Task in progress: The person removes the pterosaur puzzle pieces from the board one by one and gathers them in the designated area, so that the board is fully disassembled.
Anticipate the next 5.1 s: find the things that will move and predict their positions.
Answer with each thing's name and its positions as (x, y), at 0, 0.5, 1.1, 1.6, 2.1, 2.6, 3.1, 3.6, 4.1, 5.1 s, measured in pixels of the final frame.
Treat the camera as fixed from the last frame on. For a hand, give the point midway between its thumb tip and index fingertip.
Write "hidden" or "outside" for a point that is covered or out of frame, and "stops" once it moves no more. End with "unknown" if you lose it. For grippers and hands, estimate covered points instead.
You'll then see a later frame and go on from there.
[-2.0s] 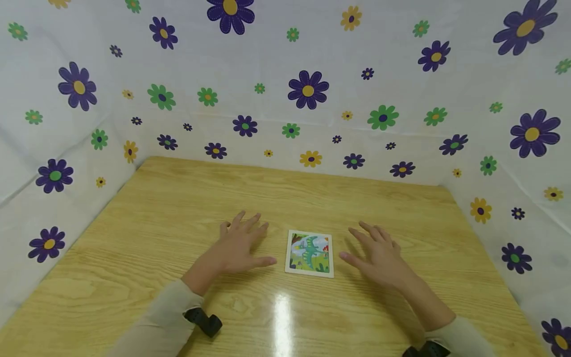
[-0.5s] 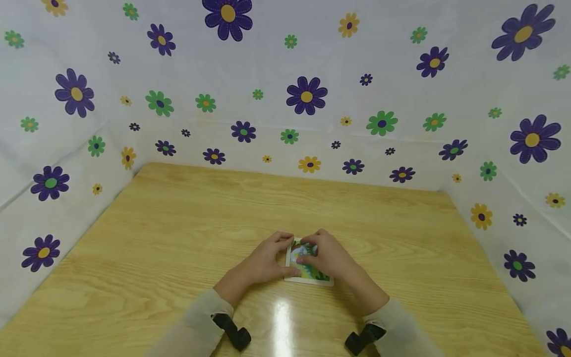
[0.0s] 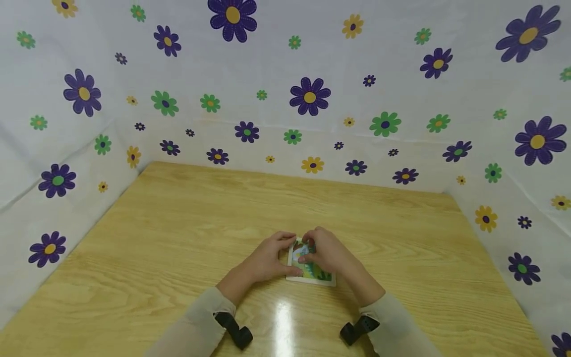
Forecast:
puzzle piece with brown tree branch: (300, 246) (300, 245) (301, 243) (311, 241) (331, 242) (339, 245) (343, 245) (343, 245) (341, 244) hidden
right hand: (302, 249) (302, 247) (303, 241) (312, 239) (331, 241) (342, 239) (344, 240) (343, 243) (341, 239) (304, 244)

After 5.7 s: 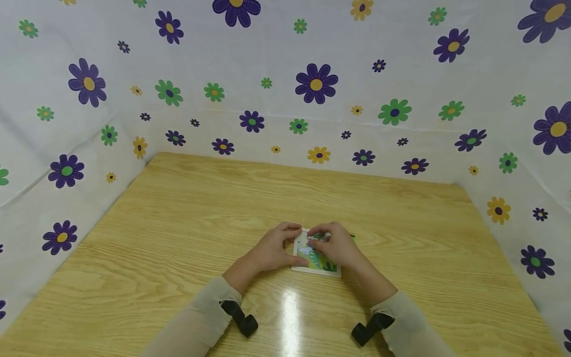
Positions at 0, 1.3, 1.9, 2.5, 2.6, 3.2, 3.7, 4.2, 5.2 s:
white and teal edge puzzle piece: (319, 236) (334, 233) (355, 232) (368, 235) stops
right hand: (309, 237) (335, 227) (353, 227) (364, 233) (365, 234) (364, 227) (342, 230) (326, 239) (329, 234)

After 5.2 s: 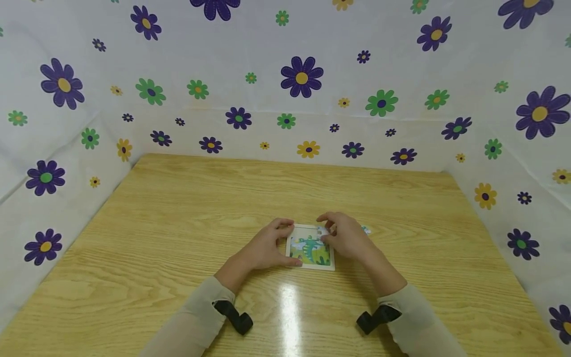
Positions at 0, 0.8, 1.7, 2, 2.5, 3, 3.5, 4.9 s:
pale corner puzzle piece with red spot: (324, 232) (341, 227) (376, 226) (382, 229) stops
right hand: (320, 228) (344, 224) (375, 221) (381, 227) (383, 232) (370, 215) (352, 214) (302, 242)

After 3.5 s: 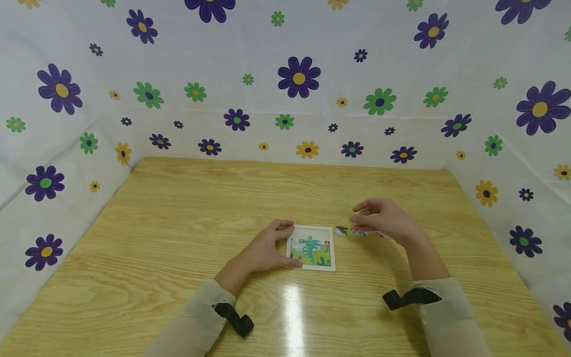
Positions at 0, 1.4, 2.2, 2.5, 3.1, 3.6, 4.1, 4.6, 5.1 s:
light blue edge puzzle piece: (298, 247) (298, 247) (300, 246) (311, 240) (336, 234) (342, 244) (340, 248) stops
right hand: (352, 214) (302, 243) (306, 243) (315, 238) (341, 231) (344, 241) (342, 245) (330, 234) (311, 236)

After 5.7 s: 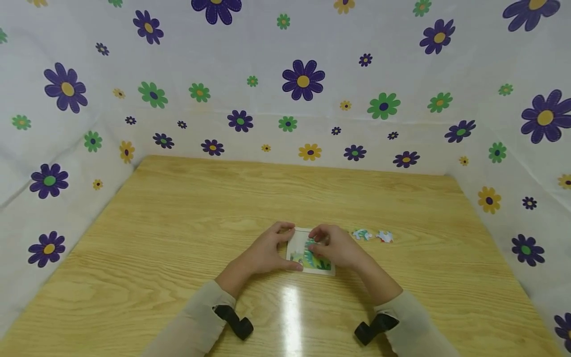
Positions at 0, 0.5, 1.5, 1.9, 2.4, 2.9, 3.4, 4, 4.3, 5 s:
teal center puzzle piece: (310, 248) (314, 246) (337, 247) (350, 247) (360, 249) (361, 249) (366, 250) stops
right hand: (310, 241) (318, 239) (342, 243) (356, 244) (364, 244) (364, 248) (364, 244) (352, 239) (340, 238) (326, 246)

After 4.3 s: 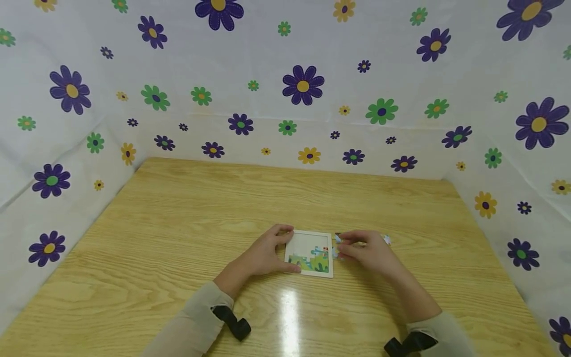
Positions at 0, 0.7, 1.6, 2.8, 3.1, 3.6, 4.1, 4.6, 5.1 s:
blue, green and red puzzle piece: (322, 253) (322, 253) (322, 253) (329, 250) (342, 245) (372, 240) (384, 251) (384, 252) (380, 254)
right hand: (338, 240) (325, 248) (327, 248) (334, 243) (348, 240) (377, 237) (385, 248) (386, 251) (375, 242)

